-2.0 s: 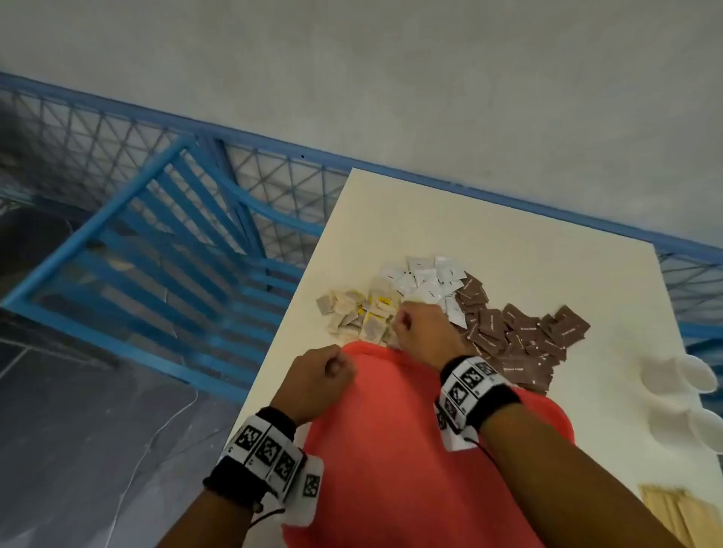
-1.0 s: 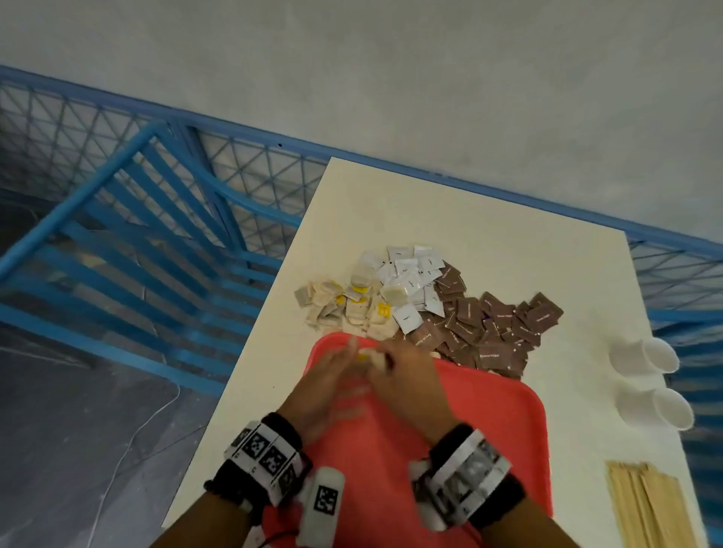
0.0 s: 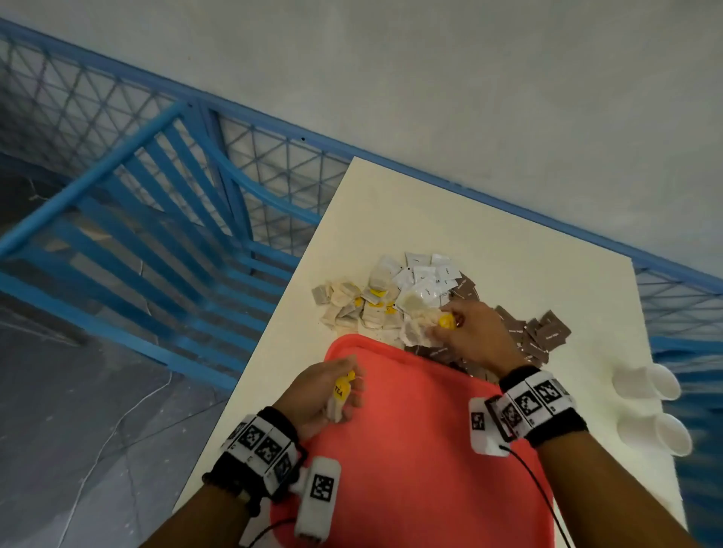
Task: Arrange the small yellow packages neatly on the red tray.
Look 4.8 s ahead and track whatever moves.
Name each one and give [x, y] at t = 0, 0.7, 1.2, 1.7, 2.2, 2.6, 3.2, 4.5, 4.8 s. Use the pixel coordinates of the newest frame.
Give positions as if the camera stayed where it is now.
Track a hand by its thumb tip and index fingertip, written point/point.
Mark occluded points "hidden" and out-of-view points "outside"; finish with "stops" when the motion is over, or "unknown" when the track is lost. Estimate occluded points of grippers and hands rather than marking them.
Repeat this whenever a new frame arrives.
bunch of yellow-tagged tea bags: [341, 394] [422, 489] [454, 538] [419, 427] [402, 422] [375, 401] hidden [404, 446] [415, 464]
yellow-tagged tea bag: hidden [445, 454] [511, 449] [470, 416] [455, 409] [455, 411] [392, 418] [381, 404] [381, 404]
left hand: [358, 356]/[365, 375] [462, 463]/[437, 445] [498, 520]/[477, 505] [468, 417]/[457, 418] [449, 410]/[441, 413] [417, 387]/[407, 400] [325, 419]/[317, 418] [429, 419]/[434, 417] [452, 461]/[441, 420]
right hand: [429, 331]/[435, 321] [454, 456]/[454, 448] [527, 431]/[530, 430] [487, 452]/[488, 435] [453, 433]/[458, 408] [459, 416]/[459, 414] [396, 424]/[398, 431] [441, 423]/[443, 427] [435, 440]/[440, 443]

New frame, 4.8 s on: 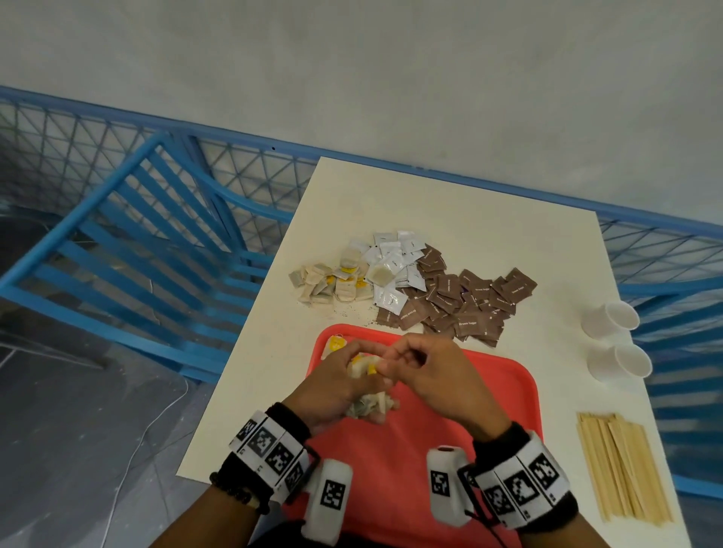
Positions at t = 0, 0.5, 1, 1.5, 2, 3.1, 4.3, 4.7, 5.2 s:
bunch of yellow-tagged tea bags: [367, 390] [358, 362] [349, 359] [354, 369] [347, 307] hidden [324, 377] [325, 360] [337, 334]
yellow-tagged tea bag: hidden [385, 333] [381, 336] [394, 322] [415, 316] [351, 353] hidden hidden hidden
pale tea bag: hidden hidden hidden hidden hidden hidden hidden [369, 327] [380, 313]
left hand: [395, 381]/[390, 354] [380, 327]/[388, 328] [369, 324]/[378, 333] [382, 362]/[373, 344] [389, 307]/[393, 293] [327, 358]/[329, 351] [326, 322]/[356, 347] [347, 325]/[359, 340] [365, 308]/[358, 323]
right hand: [377, 364]/[384, 367] [394, 342]/[398, 334] [373, 355]/[371, 326] [414, 318]/[402, 310] [421, 325]/[416, 307] [357, 358]/[364, 368] [330, 382]/[334, 360] [381, 334]/[382, 321] [379, 326]/[377, 328]

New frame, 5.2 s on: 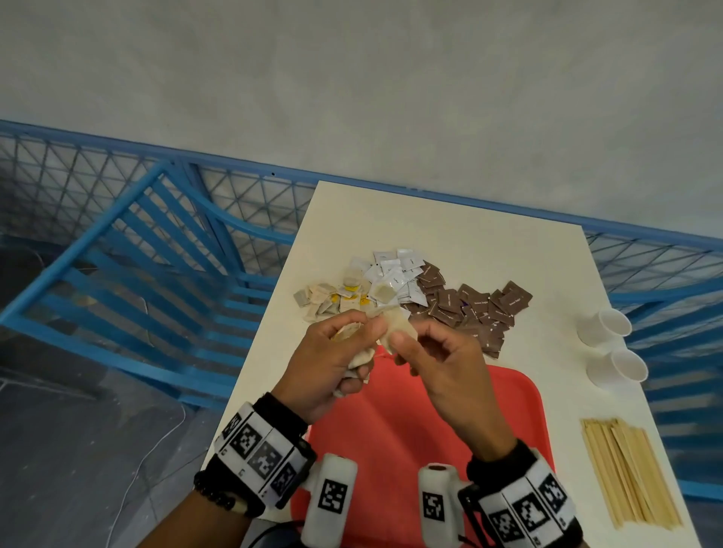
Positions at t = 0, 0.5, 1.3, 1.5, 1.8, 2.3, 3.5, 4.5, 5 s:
bunch of yellow-tagged tea bags: [355, 348] [364, 366] [319, 328] [321, 324] [333, 306] [299, 391] [353, 380] [353, 357] [349, 353]
pale tea bag: [395, 327] [395, 355] [419, 315] [406, 316] [382, 300] [374, 366] hidden hidden hidden
left hand: [381, 323]/[374, 337] [401, 365]/[398, 347] [340, 331]/[341, 339] [361, 318]/[358, 329] [372, 303]/[364, 310] [315, 358]/[321, 379] [357, 320]/[374, 358] [379, 352]/[368, 362] [383, 360]/[370, 363]
right hand: [395, 339]/[392, 341] [407, 341]/[404, 365] [430, 309]/[418, 302] [412, 310]/[407, 304] [387, 306]/[384, 307] [375, 370]/[380, 377] [377, 359]/[373, 353] [379, 368]/[386, 322] [366, 378]/[367, 378]

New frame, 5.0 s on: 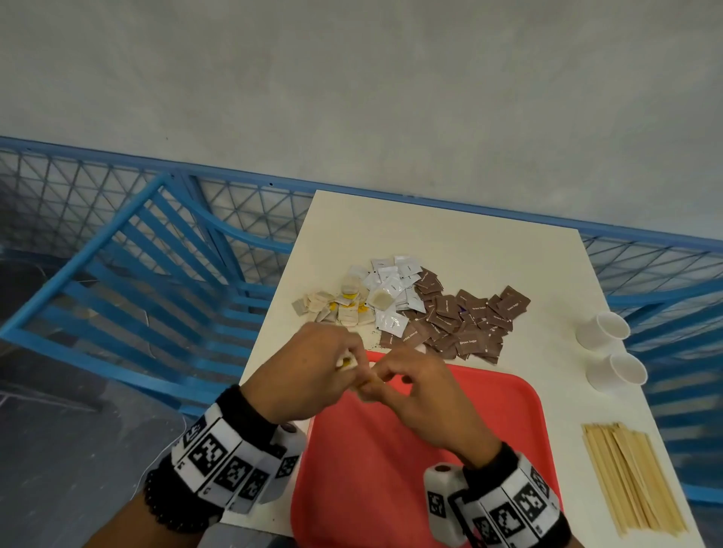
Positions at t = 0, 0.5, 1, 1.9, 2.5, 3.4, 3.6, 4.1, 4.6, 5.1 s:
bunch of yellow-tagged tea bags: [345, 362] [318, 338] [301, 340] [253, 400] [349, 397] [336, 339] [332, 337] [313, 331] [268, 396] [298, 419]
yellow-tagged tea bag: [369, 363] [365, 350] [347, 340] [332, 389] stops
yellow-tagged tea bag: hidden hidden hidden hidden [369, 365] [379, 347] [376, 347] [359, 333] [354, 391] [352, 385]
left hand: [378, 368]/[365, 371] [360, 334]/[354, 341] [338, 333]/[333, 341] [278, 371]/[283, 390] [351, 333]/[376, 365] [381, 344]/[366, 346] [376, 343]/[360, 347] [353, 327]/[345, 334] [299, 386]/[298, 398] [297, 361]/[326, 388]
right hand: [362, 386]/[363, 386] [372, 359]/[370, 351] [347, 341]/[360, 359] [344, 391]/[347, 389] [380, 367]/[377, 372] [378, 362]/[378, 375] [376, 362]/[375, 355] [357, 344]/[357, 348] [355, 397]/[360, 404] [348, 389]/[359, 394]

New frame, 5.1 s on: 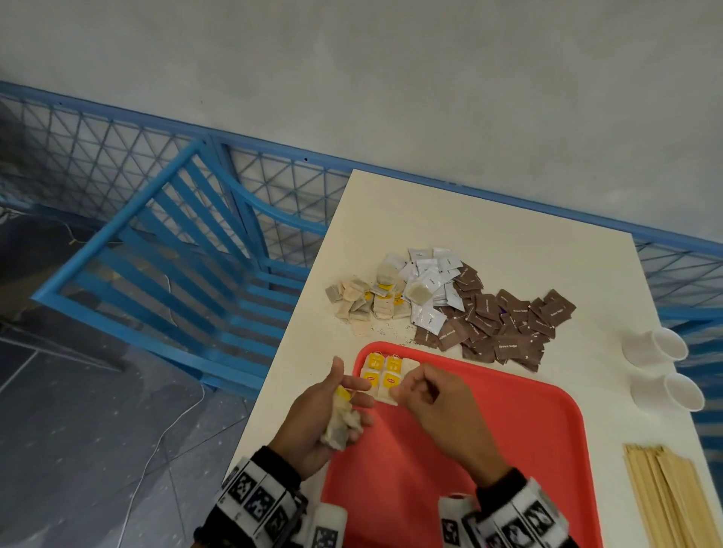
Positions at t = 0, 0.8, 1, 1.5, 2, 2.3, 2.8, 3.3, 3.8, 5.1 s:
bunch of yellow-tagged tea bags: [341, 419] [396, 420] [403, 422] [423, 431] [417, 443] [417, 390] [432, 402] [388, 410] [359, 418] [358, 444]
yellow-tagged tea bag: hidden [421, 385] [427, 392] [446, 413] [487, 376] [540, 389] [475, 400] [429, 417] [396, 407] [395, 402]
left hand: [342, 358]/[370, 388] [399, 355]/[428, 396] [424, 365]/[433, 400] [431, 364]/[467, 436] [435, 381]/[443, 423] [458, 402]/[444, 388] [491, 416]/[485, 415] [427, 415]/[422, 431] [391, 404]/[396, 418] [384, 406]/[402, 417]
right hand: [393, 392]/[404, 398] [433, 379]/[440, 384] [472, 352]/[478, 350] [556, 306]/[563, 287] [593, 302]/[603, 282] [580, 305]/[578, 279] [605, 297]/[602, 276] [534, 327]/[523, 309] [418, 396]/[425, 392] [395, 410]/[403, 415]

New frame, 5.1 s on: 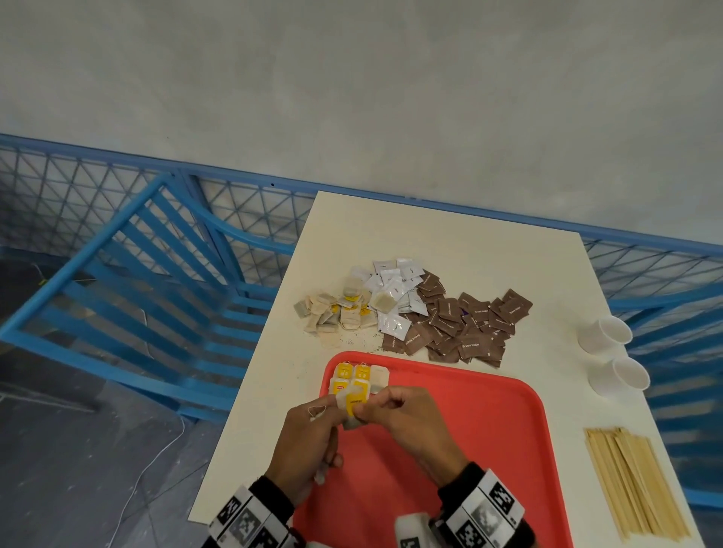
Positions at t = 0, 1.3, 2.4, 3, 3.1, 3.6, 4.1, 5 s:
bunch of yellow-tagged tea bags: [320, 446] [286, 443] [338, 447] hidden hidden hidden hidden [323, 413]
yellow-tagged tea bag: [354, 402] [377, 399] hidden [377, 399] [377, 399] [377, 399] [377, 399] hidden
yellow-tagged tea bag: hidden hidden [368, 395] [367, 365] [364, 373] [348, 364] [334, 418] hidden
left hand: [344, 409]/[360, 417] [315, 425]/[316, 434] [340, 365]/[384, 401] [367, 353]/[371, 363] [362, 355]/[364, 365] [349, 343]/[345, 349] [274, 389]/[276, 401] [322, 364]/[344, 375]
right hand: [354, 410]/[363, 415] [378, 397]/[390, 402] [375, 409]/[385, 404] [379, 380]/[385, 369] [376, 377]/[375, 348] [353, 368]/[356, 371] [341, 426]/[348, 438] [319, 444]/[328, 420]

